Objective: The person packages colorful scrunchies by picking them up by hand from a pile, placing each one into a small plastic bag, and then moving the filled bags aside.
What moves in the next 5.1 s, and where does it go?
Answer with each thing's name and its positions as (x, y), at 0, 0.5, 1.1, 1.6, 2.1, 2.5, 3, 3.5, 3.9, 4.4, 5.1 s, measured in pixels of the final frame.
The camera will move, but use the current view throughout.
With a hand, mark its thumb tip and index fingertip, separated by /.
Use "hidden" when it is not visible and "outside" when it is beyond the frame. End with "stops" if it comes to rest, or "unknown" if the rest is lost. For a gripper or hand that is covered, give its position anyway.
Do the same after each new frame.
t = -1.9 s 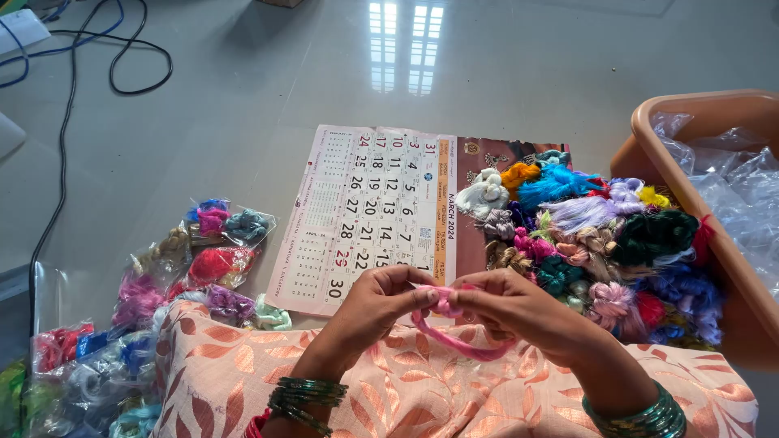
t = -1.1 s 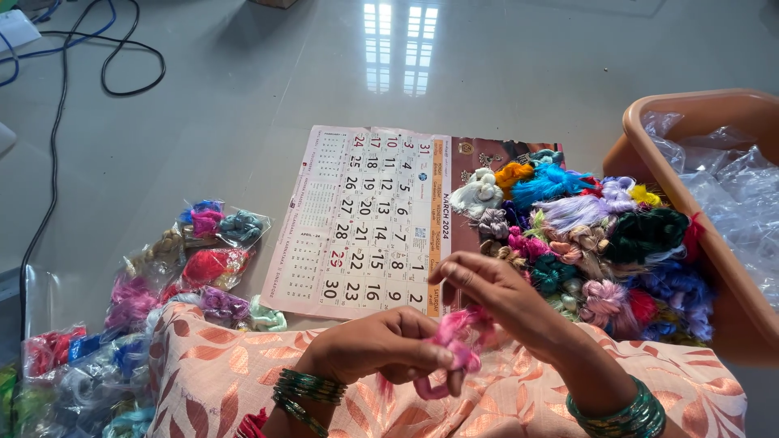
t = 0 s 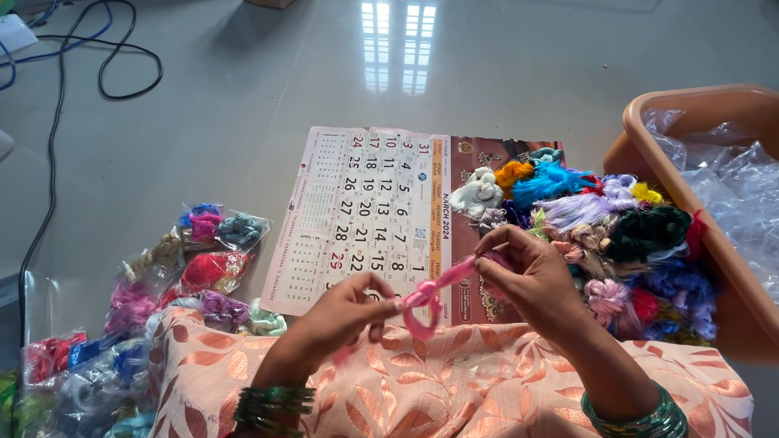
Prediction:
pink thread scrunchie: (428, 296) (404, 305) (427, 324) (436, 309) (442, 293) (430, 301) (403, 295) (401, 289) (426, 303) (417, 306) (456, 311)
left hand: (396, 304)/(396, 306) (376, 268)/(385, 272) (423, 311)/(430, 295) (425, 300)/(423, 271) (421, 283)/(430, 287) (404, 280)/(403, 298) (392, 272)/(397, 291) (376, 261)/(376, 267) (406, 271)/(405, 281) (406, 274)/(410, 274) (338, 245)/(335, 232)
right hand: (479, 262)/(479, 258) (457, 318)/(451, 312) (438, 283)/(422, 285) (446, 276)/(434, 281) (440, 290)/(433, 261) (454, 271)/(434, 261) (440, 286)/(425, 262) (456, 273)/(449, 257) (412, 316)/(406, 287) (421, 295)/(416, 283) (473, 309)/(456, 270)

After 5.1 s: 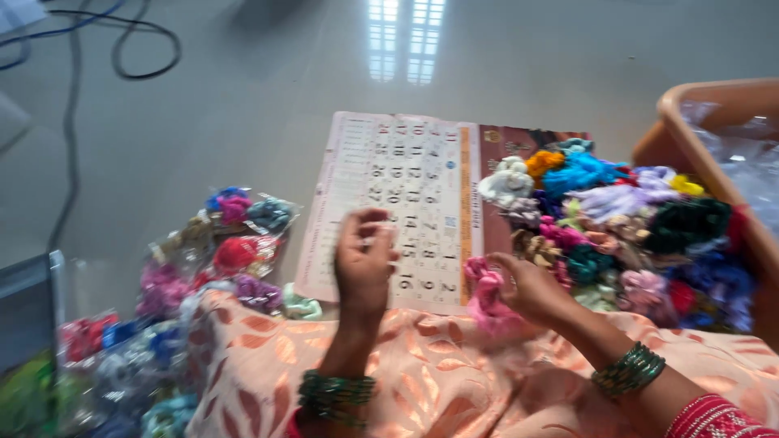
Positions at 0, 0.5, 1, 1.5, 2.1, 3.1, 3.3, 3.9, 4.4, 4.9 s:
pink thread scrunchie: (489, 298) (479, 311) (500, 239) stops
small clear plastic bag: hidden hidden hidden hidden outside (477, 259) (460, 240) (474, 248) (472, 255) (457, 268)
left hand: (388, 230)/(384, 217) (459, 263)/(459, 260) (391, 231)/(393, 226) (328, 229)/(336, 229) (350, 234)/(357, 235) (433, 245)/(441, 240) (426, 237)/(433, 233) (436, 240)/(447, 244) (428, 235)/(439, 245) (415, 238)/(420, 245)
right hand: (507, 296)/(489, 258) (464, 288)/(457, 288) (464, 323)/(462, 315) (655, 211)/(654, 205) outside (537, 245)/(519, 231) (521, 260)/(505, 258) (527, 242)/(520, 237) (511, 258)/(496, 226) (514, 275)/(490, 238)

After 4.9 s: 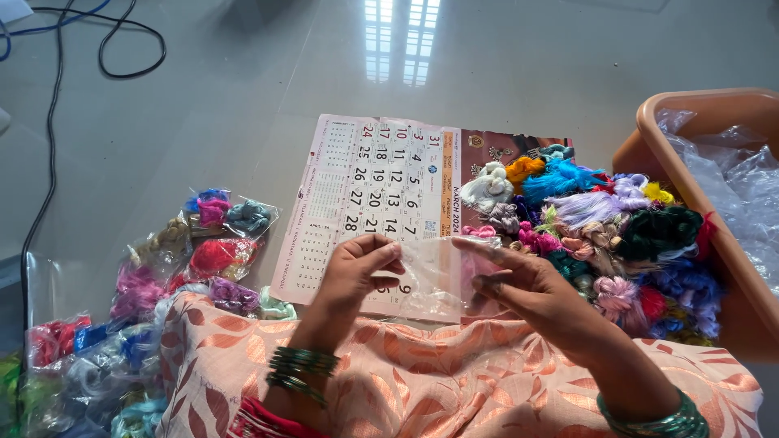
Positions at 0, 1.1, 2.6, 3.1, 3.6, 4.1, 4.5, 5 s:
pink thread scrunchie: (478, 246) (478, 246) (457, 257) (433, 246) (428, 284) (417, 257) (421, 259) (417, 274)
small clear plastic bag: (432, 276) (462, 245) (390, 255) (390, 255) (386, 258) (395, 261) (410, 265) (415, 271)
left hand: (392, 245)/(397, 253) (416, 270)/(411, 279) (365, 262)/(382, 241) (368, 261)/(380, 243) (373, 265)/(380, 242) (409, 283)/(411, 256) (412, 280)/(416, 254) (410, 284)/(426, 258)
right hand: (487, 284)/(466, 247) (499, 259)/(497, 213) (462, 248)/(475, 254) (426, 250)/(464, 243) (431, 274)/(422, 275) (430, 256)/(425, 241) (416, 275)/(422, 251) (429, 311)/(413, 290)

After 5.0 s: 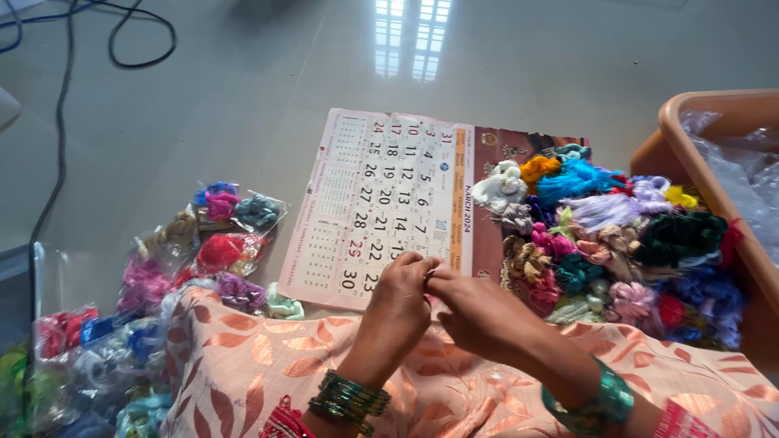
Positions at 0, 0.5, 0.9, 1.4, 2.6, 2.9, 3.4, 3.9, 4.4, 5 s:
pink thread scrunchie: (430, 280) (333, 273) (288, 283) (287, 288) (298, 288) stops
small clear plastic bag: (428, 277) (327, 271) (281, 275) (271, 277) (289, 280) stops
small clear plastic bag: hidden hidden hidden outside (434, 253) (437, 254) (427, 258) (431, 243) (435, 256) (436, 251)
left hand: (422, 290)/(439, 264) (318, 273)/(325, 239) (250, 268)/(255, 252) (238, 250)/(228, 239) (418, 247)/(430, 247) (405, 239)/(419, 242) (384, 237)/(391, 241) (355, 230)/(362, 233) (457, 275)/(434, 245) (429, 261)/(416, 257)
right hand: (441, 318)/(425, 296) (513, 220)/(498, 203) outside outside (466, 257)/(455, 234) (469, 262)/(461, 220) (469, 270)/(467, 215) (469, 274)/(467, 220) (441, 295)/(432, 234) (435, 295)/(431, 255)

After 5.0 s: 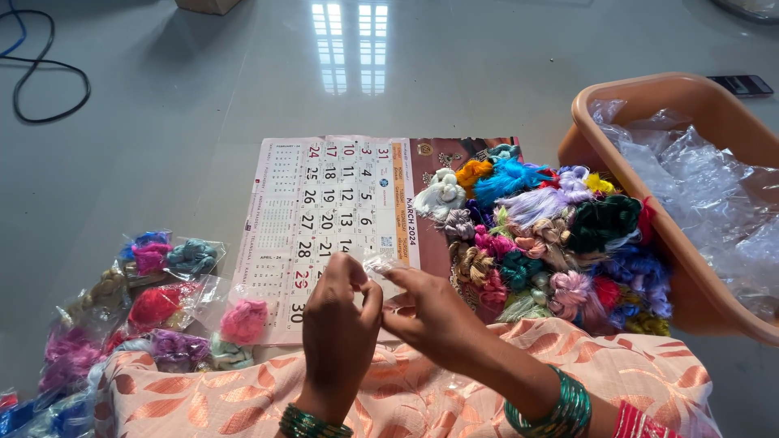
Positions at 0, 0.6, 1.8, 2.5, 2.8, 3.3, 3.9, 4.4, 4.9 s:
golden-brown thread scrunchie: (472, 264) (463, 262) (384, 291) (395, 290) (378, 294) (347, 273) (237, 270) (246, 269) (246, 270)
small clear plastic bag: (376, 270) (345, 281) (365, 289) (388, 287) (376, 290) (341, 272) (232, 271) stops
left hand: (371, 281)/(356, 278) (313, 292)/(332, 265) (361, 303)/(364, 276) (381, 300)/(381, 263) (374, 299)/(379, 255) (337, 286)/(337, 242) (224, 293)/(209, 268) (211, 284)/(212, 277) (267, 250)/(273, 241)
right hand: (377, 315)/(373, 275) (474, 264)/(461, 258) (383, 291)/(369, 289) (381, 305)/(382, 274) (375, 298)/(374, 288) (462, 237)/(453, 223) (652, 194)/(651, 187) unknown

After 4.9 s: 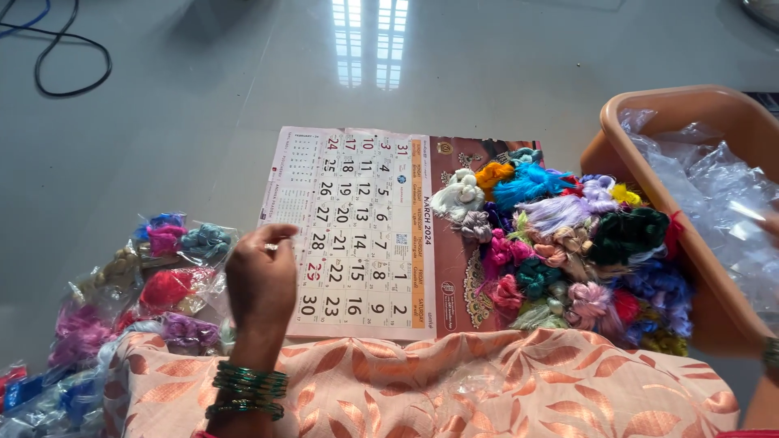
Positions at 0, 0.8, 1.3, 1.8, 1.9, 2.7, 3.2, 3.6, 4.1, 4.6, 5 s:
grey-mauve thread scrunchie: (475, 225) (475, 225) (475, 225) (475, 225) (475, 227) (430, 283) (438, 294) (424, 296) (419, 303) (432, 273) (410, 289)
small clear plastic bag: (747, 215) (414, 247) (419, 271) (411, 260) (409, 258) (391, 262) (396, 266) (396, 252) (394, 267) (396, 263) (392, 279)
left hand: (286, 241)/(292, 233) (393, 264)/(406, 261) (409, 295)/(410, 278) (377, 268)/(380, 262) (375, 267)/(378, 262) (367, 262)/(368, 254) (372, 267)/(376, 262) (392, 265)/(365, 242) (376, 273)/(383, 244) (381, 289)/(391, 257) (418, 307)/(413, 283)
right hand: (627, 202)/(614, 187) (468, 237)/(458, 228) (433, 276)/(423, 239) (503, 241)/(488, 210) (499, 244)/(479, 216) (434, 301)/(423, 287) (416, 289)/(418, 264) (409, 296)/(418, 255) (399, 310)/(402, 269) (441, 258)/(430, 242) (412, 283)/(416, 253)

